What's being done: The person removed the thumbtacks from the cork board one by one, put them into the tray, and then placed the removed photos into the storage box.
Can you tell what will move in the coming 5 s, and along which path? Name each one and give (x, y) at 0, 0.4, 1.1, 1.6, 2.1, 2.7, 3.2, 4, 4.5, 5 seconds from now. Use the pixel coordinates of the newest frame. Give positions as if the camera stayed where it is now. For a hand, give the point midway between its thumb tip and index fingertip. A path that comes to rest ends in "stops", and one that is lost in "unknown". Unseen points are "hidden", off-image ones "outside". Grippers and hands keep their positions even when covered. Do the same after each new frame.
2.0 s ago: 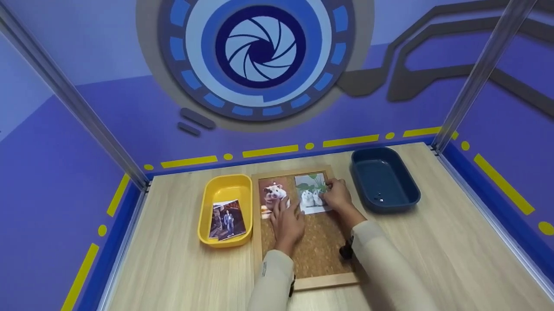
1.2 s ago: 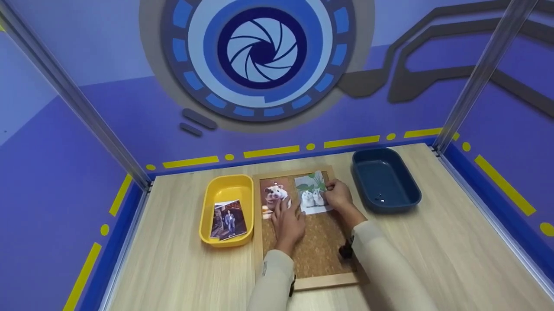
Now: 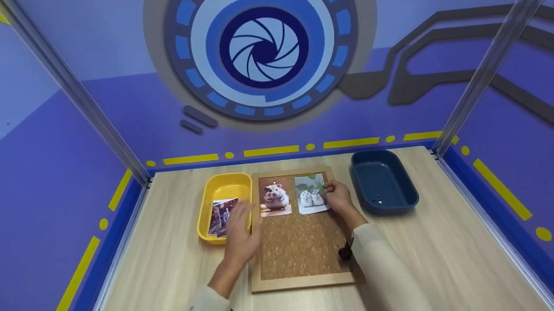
photo of white hamsters with green leaves: (312, 194) (312, 194) (312, 194) (312, 194) (312, 194) (313, 193) (313, 192) (285, 193) (256, 197) (237, 211)
left hand: (261, 214) (219, 215) (213, 223) stops
right hand: (326, 193) (326, 193) (326, 194) (327, 194) (327, 194) (328, 193) (328, 191) (300, 190) (271, 196) (250, 208)

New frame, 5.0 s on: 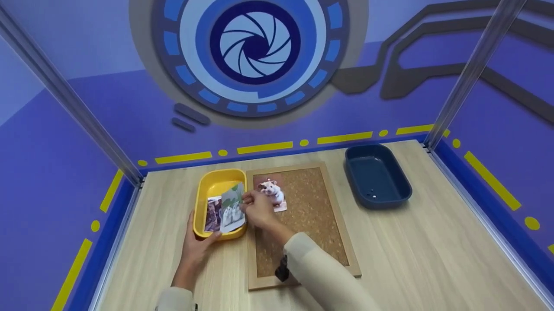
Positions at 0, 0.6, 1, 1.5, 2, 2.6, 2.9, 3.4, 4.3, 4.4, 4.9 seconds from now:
right hand: (245, 205) (238, 209) (242, 203) (261, 194) (281, 192) (295, 191) (296, 191) (296, 191) (286, 195) stops

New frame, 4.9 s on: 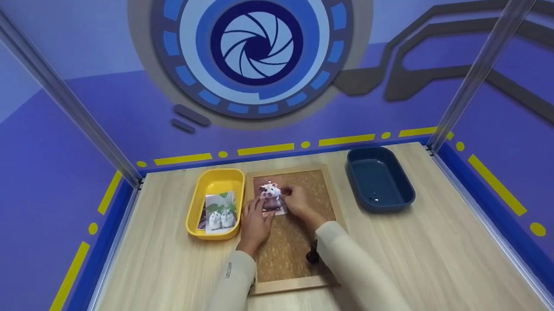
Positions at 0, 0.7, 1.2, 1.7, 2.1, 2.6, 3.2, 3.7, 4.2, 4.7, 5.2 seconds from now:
right hand: (284, 196) (275, 191) (272, 187) stops

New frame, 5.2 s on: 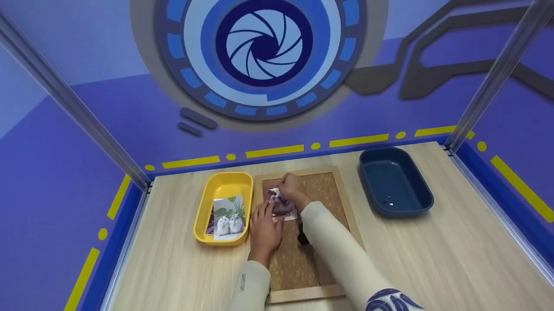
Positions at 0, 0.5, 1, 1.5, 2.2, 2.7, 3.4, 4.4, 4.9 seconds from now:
small metal thumbtack: (280, 184) (283, 182) (289, 180) (302, 181) (361, 175) (392, 195) (392, 201) stops
right hand: (283, 188) (285, 189) (289, 189) (302, 188) (365, 179) (397, 198) (399, 202) (385, 191) (343, 196)

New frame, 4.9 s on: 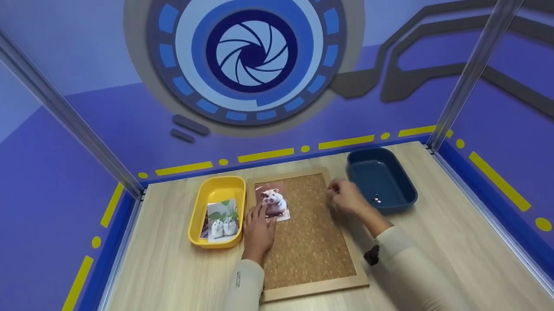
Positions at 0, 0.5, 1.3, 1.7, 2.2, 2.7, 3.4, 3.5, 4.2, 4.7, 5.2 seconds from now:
left hand: (274, 213) (274, 214) (274, 214) (276, 215) (233, 209) (193, 232) (201, 235) (201, 235) (207, 237) stops
right hand: (332, 195) (297, 209) (289, 208) (290, 208) (293, 208) (291, 206) (292, 206) (292, 206) (295, 205) (294, 199) (284, 196)

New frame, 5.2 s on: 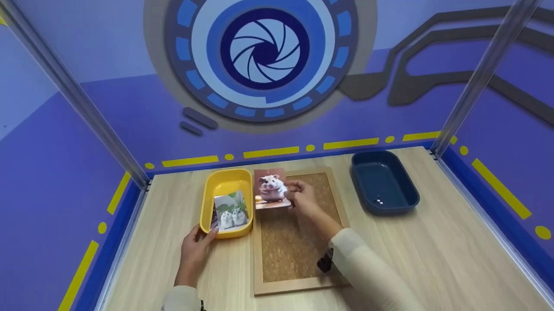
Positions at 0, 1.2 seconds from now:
brown photo of a single hamster: (272, 188) (233, 207)
right hand: (288, 193) (248, 205)

